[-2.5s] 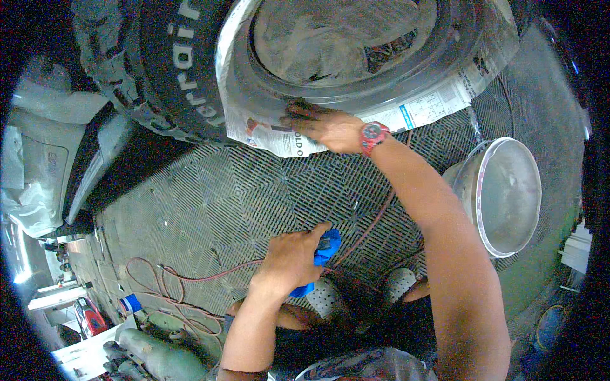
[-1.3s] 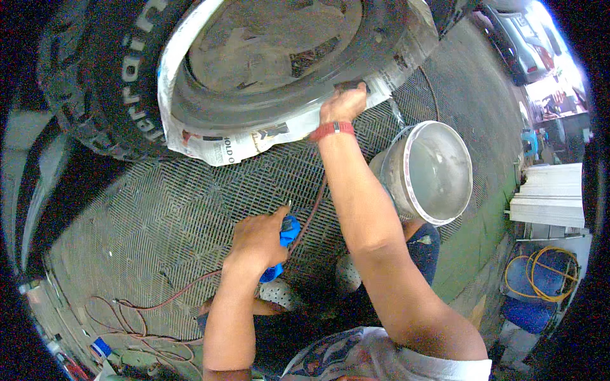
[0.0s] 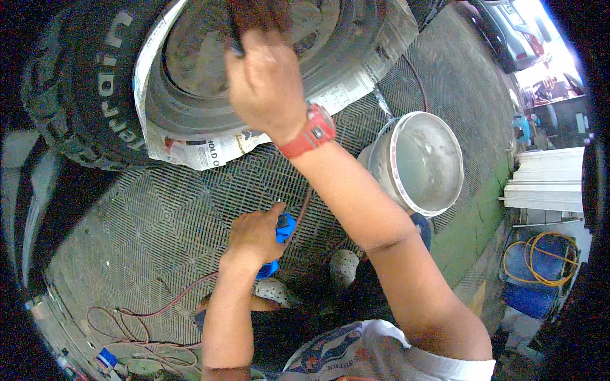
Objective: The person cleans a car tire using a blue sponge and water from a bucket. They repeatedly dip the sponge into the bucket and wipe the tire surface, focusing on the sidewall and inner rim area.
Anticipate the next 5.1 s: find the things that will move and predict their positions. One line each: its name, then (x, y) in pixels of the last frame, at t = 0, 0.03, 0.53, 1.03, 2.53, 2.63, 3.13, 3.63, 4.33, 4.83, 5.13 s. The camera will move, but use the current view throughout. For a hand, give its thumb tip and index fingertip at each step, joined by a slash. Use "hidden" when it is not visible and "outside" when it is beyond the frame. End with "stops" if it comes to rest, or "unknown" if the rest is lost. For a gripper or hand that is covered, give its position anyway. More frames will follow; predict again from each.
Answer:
blue cloth: (282, 233) (283, 233) (282, 233) (286, 231) (283, 236) (291, 235) (280, 236) (281, 236) (270, 264) (276, 238) (281, 232)
dark folded sandpaper piece: (235, 44) (258, 48) (372, 38) (302, 97) (233, 101) (190, 95) hidden hidden (172, 98) (300, 77) (264, 94)
left hand: (276, 243)/(280, 205) (277, 243)/(280, 206) (274, 239)/(279, 201) (277, 240)/(281, 207) (273, 245)/(275, 217) (274, 244)/(275, 224) (274, 249)/(274, 213) (274, 249)/(275, 214) (268, 249)/(268, 226) (266, 250)/(268, 215) (269, 244)/(274, 207)
right hand: (238, 49)/(244, 46) (258, 49)/(265, 42) (358, 42)/(358, 34) (313, 87)/(308, 82) (218, 116)/(222, 99) (186, 101)/(187, 88) outside outside (171, 115)/(175, 91) (296, 99)/(298, 97) (256, 116)/(256, 106)

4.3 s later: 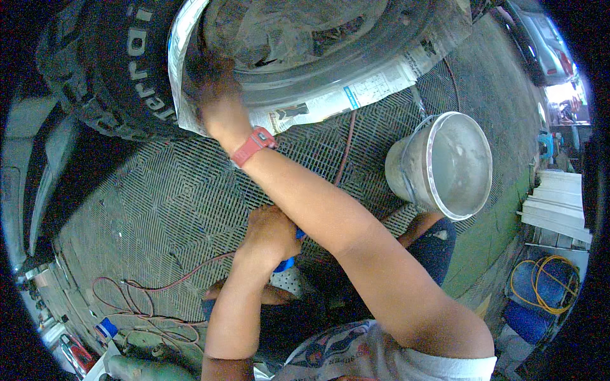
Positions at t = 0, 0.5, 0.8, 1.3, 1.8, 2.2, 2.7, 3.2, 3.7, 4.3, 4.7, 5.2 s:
blue cloth: (292, 253) (301, 227) (307, 220) (303, 224) (309, 221) (311, 222) (309, 225) (314, 224) (313, 222) (311, 222) (316, 216) (324, 219)
dark folded sandpaper piece: (205, 69) (339, 62) (301, 76) (372, 48) (370, 70) (392, 38) (399, 20) (405, 18) (413, 15) (407, 15) (402, 14) (395, 14)
small dark sandpaper piece: (303, 215) (301, 216) (308, 209) (302, 211) (309, 210) (310, 210) (309, 211) (315, 210) (311, 210) (310, 208) (316, 203) hidden
left hand: (292, 237)/(294, 213) (290, 238)/(296, 201) (294, 232)/(303, 194) (291, 233)/(297, 196) (297, 231)/(308, 192) (299, 233)/(309, 192) (299, 237)/(308, 194) (303, 235)/(313, 192) (299, 234)/(309, 194) (302, 232)/(307, 193) (302, 230)/(306, 195) (312, 228)/(319, 192)
right hand: (203, 87)/(208, 62) (333, 85)/(335, 83) (290, 97)/(292, 87) (368, 69)/(370, 64) (364, 59)/(375, 54) (379, 42)/(386, 37) (342, 51)/(354, 41) outside (404, 16)/(407, 7) outside outside (398, 38)/(397, 18)

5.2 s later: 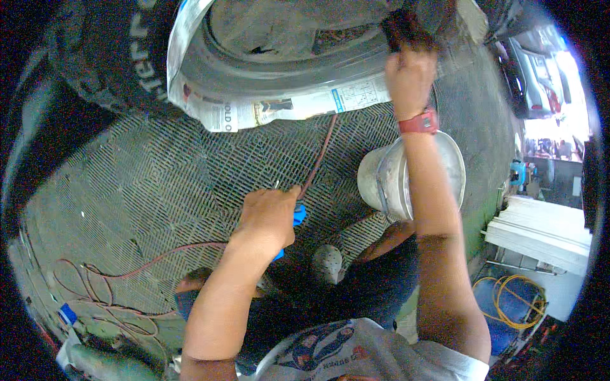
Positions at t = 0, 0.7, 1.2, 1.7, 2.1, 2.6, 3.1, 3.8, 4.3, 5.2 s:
blue cloth: (297, 217) (304, 216) (306, 214) (300, 216) (300, 215) (302, 215) (303, 215) (310, 214) (306, 216) (300, 218)
dark folded sandpaper piece: (399, 28) (355, 61) (404, 54) (397, 38) (389, 45) (416, 38) (418, 13) (430, 44) (422, 45) (358, 69)
right hand: (397, 50)/(400, 32) (361, 73)/(356, 58) (398, 72)/(402, 58) (382, 53)/(392, 36) (381, 64)/(384, 46) (403, 48)/(412, 39) (404, 27)/(415, 12) (421, 35)/(438, 41) (418, 35)/(425, 48) (348, 84)/(353, 78)

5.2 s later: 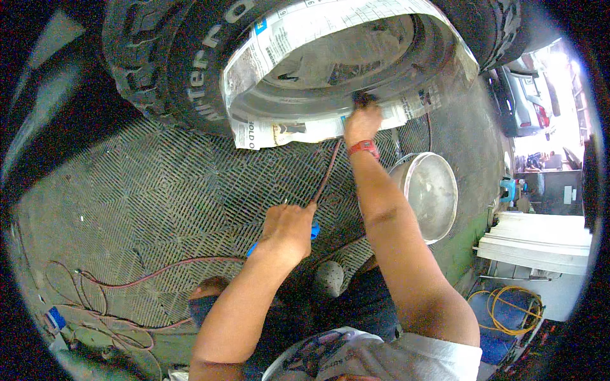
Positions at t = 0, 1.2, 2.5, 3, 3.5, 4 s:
blue cloth: (314, 232) (328, 185) (376, 86) (317, 106) (240, 114) (368, 94)
dark folded sandpaper piece: (362, 99) (440, 191) hidden hidden hidden hidden
small dark sandpaper piece: hidden (316, 167) (298, 185) (298, 191) (294, 197) (289, 202)
left hand: (299, 240)/(308, 210) (325, 197)/(325, 143) (300, 187)/(295, 182) (297, 197)/(295, 188) (284, 211)/(281, 206) (289, 207)/(286, 201)
right hand: (352, 113)/(357, 107) (444, 193)/(450, 181) (361, 103)/(372, 84) (300, 106)/(303, 90) (247, 109)/(246, 88) (364, 108)/(363, 103)

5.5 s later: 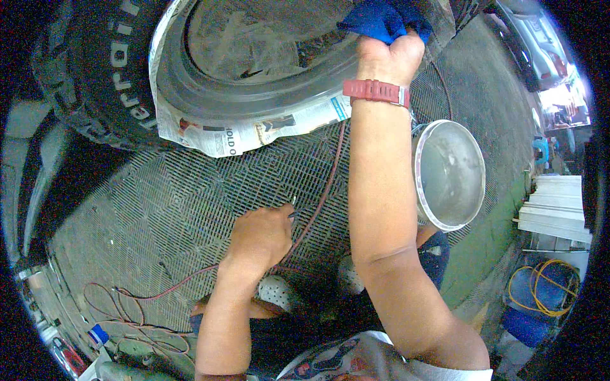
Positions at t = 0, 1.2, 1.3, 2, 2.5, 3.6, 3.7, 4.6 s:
blue cloth: (383, 21) (280, 102) (290, 101) (218, 106) (285, 17) (356, 18) (375, 11) (376, 58)
left hand: (289, 221)/(287, 212) (290, 224)/(288, 217) (290, 224)/(288, 217) (277, 230)/(280, 219) (285, 224)/(284, 214) (293, 217)/(294, 205) stops
right hand: outside (285, 123)/(278, 118) (298, 119)/(293, 115) (215, 94)/(213, 82) outside (363, 29)/(371, 10) (377, 18)/outside (387, 48)/(390, 40)

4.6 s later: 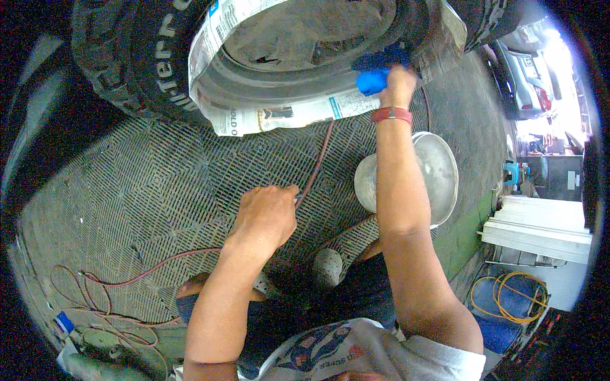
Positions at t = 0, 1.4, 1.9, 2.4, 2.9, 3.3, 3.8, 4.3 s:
blue cloth: (378, 69) (379, 47) (384, 49) (368, 49) (376, 57) (389, 68) (393, 73) (377, 55)
right hand: (391, 62)/(394, 55) (382, 48)/(390, 36) (368, 68)/(386, 46) (358, 58)/(368, 36) (372, 75)/(384, 51) (383, 80)/(393, 67) (404, 70)/(404, 61) (389, 51)/(393, 39)

